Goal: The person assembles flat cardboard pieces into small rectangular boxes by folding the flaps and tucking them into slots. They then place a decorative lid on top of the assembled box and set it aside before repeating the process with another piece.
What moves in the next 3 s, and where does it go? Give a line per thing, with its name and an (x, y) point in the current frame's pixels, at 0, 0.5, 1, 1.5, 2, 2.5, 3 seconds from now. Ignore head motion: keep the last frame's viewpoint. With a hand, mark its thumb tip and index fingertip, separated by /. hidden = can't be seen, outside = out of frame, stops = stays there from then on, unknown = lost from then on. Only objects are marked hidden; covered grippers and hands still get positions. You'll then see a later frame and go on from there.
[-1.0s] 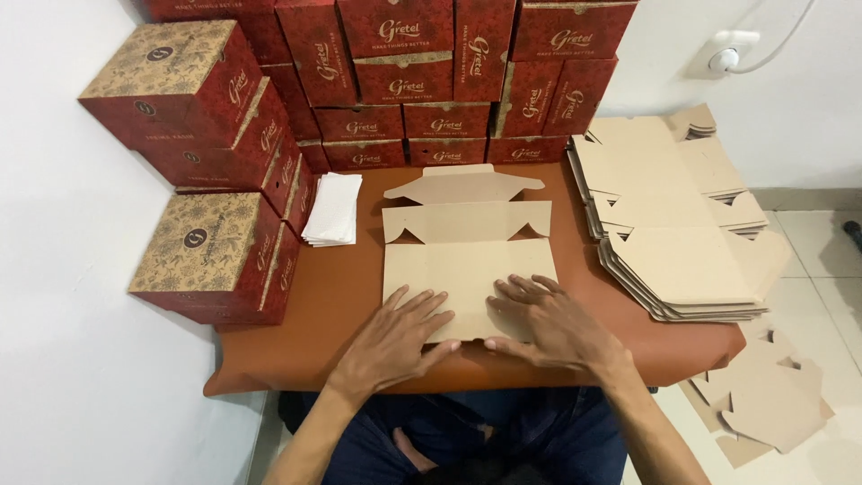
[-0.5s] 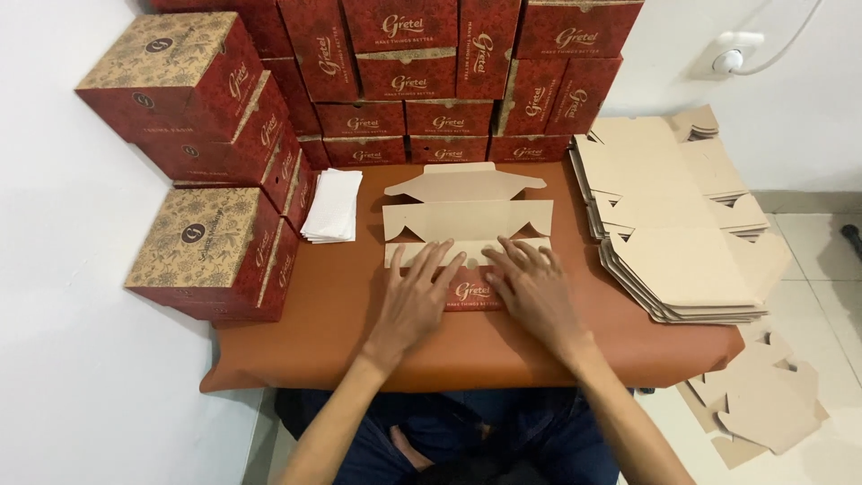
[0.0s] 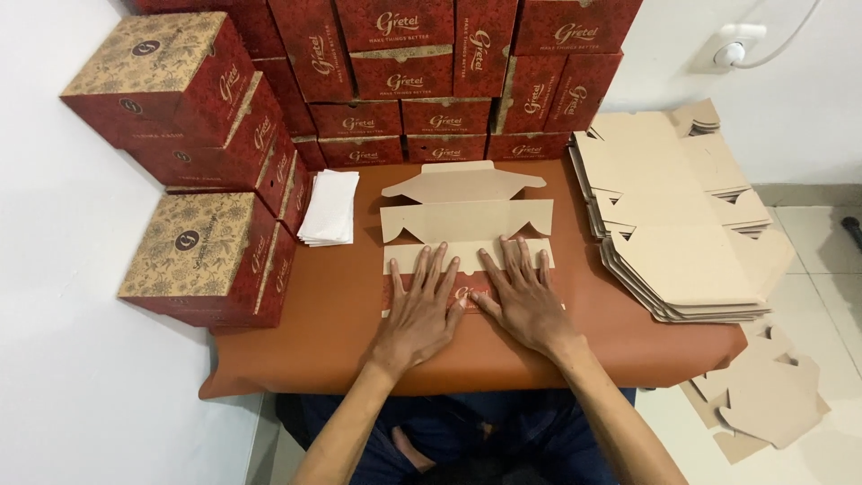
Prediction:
left hand: (466, 301)/(458, 262) (465, 299)/(459, 265) (461, 347)/(460, 338) (462, 332)/(476, 311) (464, 332)/(476, 310) (463, 333)/(468, 316) (441, 320)/(448, 300)
right hand: (469, 297)/(479, 255) (469, 303)/(482, 266) (492, 371)/(495, 342) (528, 255)/(537, 224) (495, 256)/(526, 200) (470, 303)/(475, 264) (477, 293)/(475, 265)

